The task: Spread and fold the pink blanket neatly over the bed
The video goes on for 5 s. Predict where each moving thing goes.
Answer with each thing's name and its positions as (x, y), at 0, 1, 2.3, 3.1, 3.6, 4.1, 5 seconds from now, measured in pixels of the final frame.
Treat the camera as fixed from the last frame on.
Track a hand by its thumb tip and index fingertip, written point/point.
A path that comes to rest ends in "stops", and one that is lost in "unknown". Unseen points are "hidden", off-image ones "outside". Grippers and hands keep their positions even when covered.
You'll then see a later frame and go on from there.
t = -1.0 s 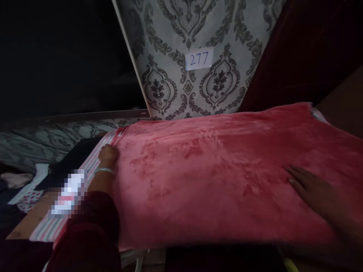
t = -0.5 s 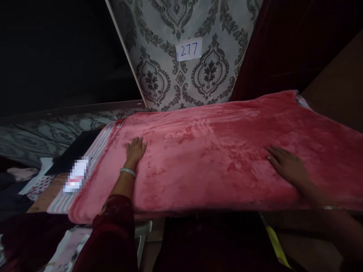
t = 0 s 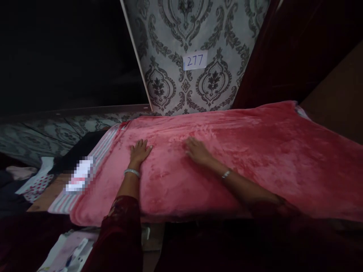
pink blanket: (213, 162) (197, 162) (217, 161) (218, 159) (214, 160) (218, 161) (205, 159)
left hand: (150, 147)/(146, 141) (149, 144)/(145, 139) (204, 143)/(197, 136) (157, 152)/(152, 146) (123, 161)/(119, 156) (135, 156)/(130, 151) (166, 140)/(161, 135)
right hand: (186, 151)/(184, 142) (265, 149)/(268, 142) (268, 145)/(267, 139) unknown

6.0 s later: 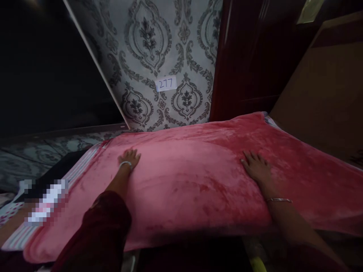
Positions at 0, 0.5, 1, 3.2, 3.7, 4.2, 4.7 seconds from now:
pink blanket: (187, 181) (187, 185) (185, 182) (182, 176) (192, 177) (197, 176) (194, 179)
left hand: (140, 154)/(139, 150) (118, 160)/(112, 159) (168, 152)/(168, 145) (54, 242)/(56, 229) (82, 227)/(80, 216) (180, 194)/(177, 177) (139, 208)/(134, 194)
right hand: (242, 158)/(243, 152) (233, 153)/(234, 146) (201, 154)/(201, 149) unknown

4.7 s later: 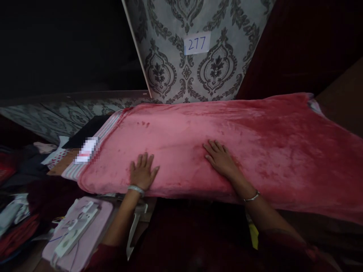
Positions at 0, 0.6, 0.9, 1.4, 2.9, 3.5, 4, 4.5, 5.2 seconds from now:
pink blanket: (210, 151) (209, 151) (202, 151) (192, 146) (195, 138) (193, 138) (195, 138) (193, 140) (187, 142)
left hand: (157, 166)/(152, 156) (143, 163)/(138, 154) (188, 147)/(188, 134) (195, 141)/(195, 132) (195, 138)/(195, 130) stops
right hand: (206, 154)/(204, 145) (206, 154)/(203, 146) (204, 153)/(202, 144) (203, 153)/(202, 142) (335, 161)/(342, 156) (308, 160)/(315, 154) (231, 165)/(229, 151) (298, 144)/(308, 140) (203, 181)/(197, 167)

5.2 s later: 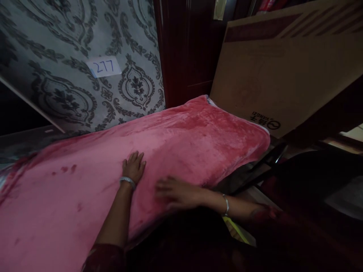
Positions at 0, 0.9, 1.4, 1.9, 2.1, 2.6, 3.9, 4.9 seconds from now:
pink blanket: (136, 170) (144, 166) (145, 162) (148, 161) (148, 159) (152, 158) (153, 157) (152, 170)
left hand: (142, 161)/(142, 153) (141, 162)/(140, 155) (134, 160)/(131, 148) (137, 162)/(135, 155) (136, 162)/(134, 155) (123, 160)/(120, 150) (131, 164)/(127, 157) (139, 165)/(135, 156)
right hand: (165, 204)/(155, 191) (179, 129)/(180, 124) (151, 161)/(142, 155) (203, 119)/(206, 117) (180, 123)/(181, 118) (140, 193)/(129, 190) (190, 117)/(192, 115) (160, 192)/(149, 190)

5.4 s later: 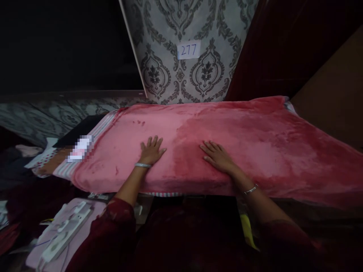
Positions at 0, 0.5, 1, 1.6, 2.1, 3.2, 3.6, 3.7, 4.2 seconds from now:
pink blanket: (199, 149) (201, 151) (198, 149) (187, 150) (186, 147) stops
left hand: (164, 148)/(161, 139) (144, 159)/(139, 149) (160, 163)/(159, 152) (124, 137)/(123, 134) (108, 136)/(106, 133) (112, 136)/(112, 133) (106, 131)/(107, 129) (106, 132)/(108, 129) (103, 137)/(111, 132)
right hand: (203, 157)/(199, 146) (187, 168)/(182, 156) (194, 178)/(185, 170) (185, 135)/(182, 136) (184, 138)/(181, 139) (184, 138)/(181, 138) (180, 139)/(179, 138) (178, 140)/(176, 137) (162, 144)/(160, 137)

